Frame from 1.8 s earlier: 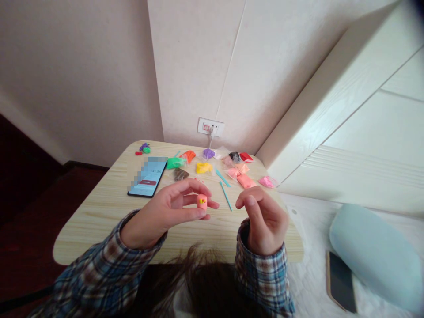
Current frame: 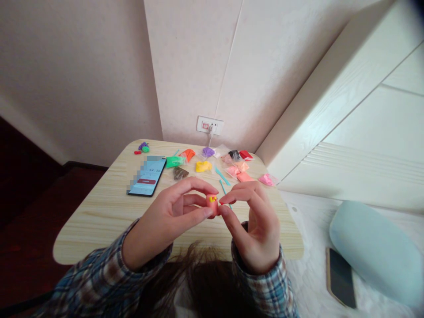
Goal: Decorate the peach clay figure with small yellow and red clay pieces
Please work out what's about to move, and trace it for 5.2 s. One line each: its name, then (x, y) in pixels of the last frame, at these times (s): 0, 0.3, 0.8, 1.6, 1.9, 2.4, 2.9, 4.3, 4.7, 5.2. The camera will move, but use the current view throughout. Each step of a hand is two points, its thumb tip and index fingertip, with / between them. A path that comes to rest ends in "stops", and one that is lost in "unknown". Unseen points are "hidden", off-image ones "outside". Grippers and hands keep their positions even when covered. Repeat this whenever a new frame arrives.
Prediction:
peach clay figure: (212, 204) (212, 205) (213, 207) (215, 211) (214, 211) (215, 212) (214, 212) (211, 206) (214, 208) (222, 204)
left hand: (217, 209)/(217, 197) (215, 204)/(218, 197) (216, 205)/(220, 199) (216, 206)/(227, 201) (215, 206)/(224, 198) (217, 209)/(225, 202) (215, 206)/(224, 201) (212, 203)/(211, 194) (214, 203)/(215, 196) (212, 202)/(214, 198)
right hand: (223, 205)/(222, 205) (222, 204)/(222, 206) (222, 207)/(223, 210) (230, 203)/(226, 204) (229, 202)/(223, 205) (229, 205)/(223, 203) (234, 217)/(223, 205) (215, 215)/(215, 189) (212, 221)/(212, 195) (220, 216)/(221, 194)

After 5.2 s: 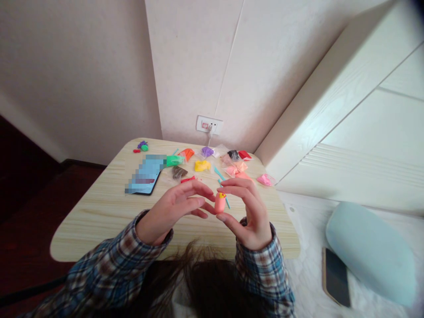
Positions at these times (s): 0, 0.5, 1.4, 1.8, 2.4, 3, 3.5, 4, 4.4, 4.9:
peach clay figure: (220, 202) (222, 203) (227, 201) (228, 200) (215, 205) (217, 207) (222, 205) (249, 187) (236, 187) (242, 188)
left hand: (210, 200)/(213, 197) (212, 205)/(217, 198) (210, 198)/(211, 184) (212, 197)/(212, 184) (217, 204)/(216, 188) (217, 206)/(217, 188) (217, 206)/(217, 189) (220, 211)/(227, 200) (227, 226)/(234, 192) (224, 227)/(237, 200)
right hand: (218, 214)/(219, 193) (218, 216)/(222, 193) (224, 213)/(227, 190) (225, 212)/(229, 189) (214, 217)/(216, 193) (214, 219)/(216, 195) (221, 217)/(222, 192) (259, 198)/(236, 178) (234, 196)/(239, 178) (246, 197)/(240, 180)

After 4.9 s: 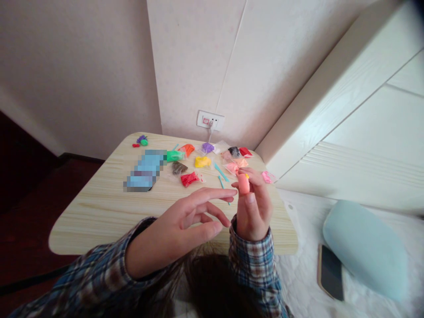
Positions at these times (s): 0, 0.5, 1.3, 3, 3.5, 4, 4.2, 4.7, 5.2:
peach clay figure: (244, 184) (235, 184) (208, 197) (207, 197) (207, 197) (207, 197) (207, 197) hidden hidden
teal sculpting tool: (222, 185) (222, 185) (222, 185) (226, 181) (225, 181) (224, 180) (234, 174) (251, 191) (246, 197)
bag of yellow clay: (202, 162) (202, 162) (202, 162) (202, 162) (206, 161) (204, 155) (205, 161) (216, 177) (212, 180)
bag of red clay: (189, 179) (191, 179) (193, 179) (188, 176) (184, 180) (180, 185) hidden hidden hidden
left hand: (225, 222)/(239, 196) (204, 190)/(214, 184) (190, 180)/(194, 178) (185, 177)/(190, 176) (207, 167)/(211, 158) (207, 162)/(206, 155) (206, 170)/(206, 164) (213, 190)/(230, 170) (213, 197)/(221, 173)
right hand: (248, 193)/(242, 176) (235, 192)/(230, 180) (208, 201)/(208, 193) (230, 188)/(228, 190) unknown

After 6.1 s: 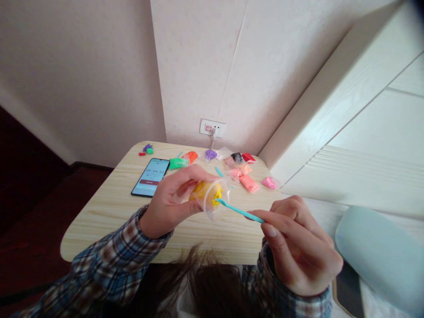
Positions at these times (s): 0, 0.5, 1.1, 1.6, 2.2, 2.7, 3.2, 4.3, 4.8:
teal sculpting tool: (240, 212) (237, 212) (233, 214) (228, 212) (223, 211) (224, 210) (233, 212) (219, 190) (219, 190)
bag of yellow clay: (208, 195) (207, 194) (207, 194) (204, 193) (203, 193) (203, 192) (201, 195) (201, 189) (201, 189)
left hand: (216, 208)/(220, 188) (216, 210)/(218, 190) (212, 209)/(216, 189) (211, 204)/(214, 190) (209, 203)/(212, 187) (208, 201)/(212, 186) (207, 207)/(212, 189) (205, 192)/(200, 190) (207, 193)/(203, 189)
right hand: (262, 225)/(250, 212) (258, 227)/(244, 215) (253, 225)/(236, 219) (248, 224)/(236, 226) (243, 221)/(236, 229) (242, 220)/(235, 226) (254, 219)/(243, 219) (233, 183)/(231, 182) (218, 196)/(217, 197)

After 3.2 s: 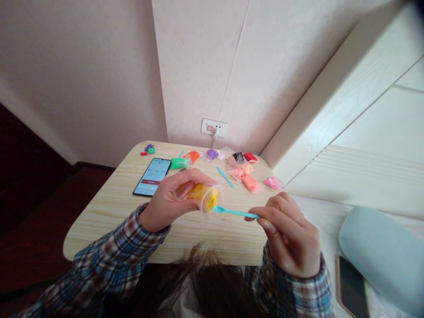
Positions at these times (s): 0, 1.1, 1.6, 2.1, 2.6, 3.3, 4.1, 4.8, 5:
teal sculpting tool: (236, 213) (221, 190) stops
bag of yellow clay: (204, 195) (204, 189) (203, 189) (202, 187) (203, 174) (201, 174) stops
tiny yellow clay piece: hidden hidden (216, 199) (219, 197) (227, 187) (222, 187) (217, 190) (223, 186) (222, 186)
left hand: (210, 207)/(214, 189) (207, 192)/(203, 190) (210, 193)/(205, 189) (209, 189)/(207, 185) (203, 176)/(207, 168) (222, 188)/(221, 189) (217, 191)/(214, 194) (216, 186)/(213, 188) (215, 186)/(214, 187)
right hand: (257, 220)/(246, 219) (235, 183)/(233, 182) (221, 196)/(219, 197) (222, 194)/(223, 197) (229, 186)/(230, 189) (225, 188)/(225, 188) (221, 191)/(219, 192) (226, 187)/(224, 188) (226, 187)/(223, 188)

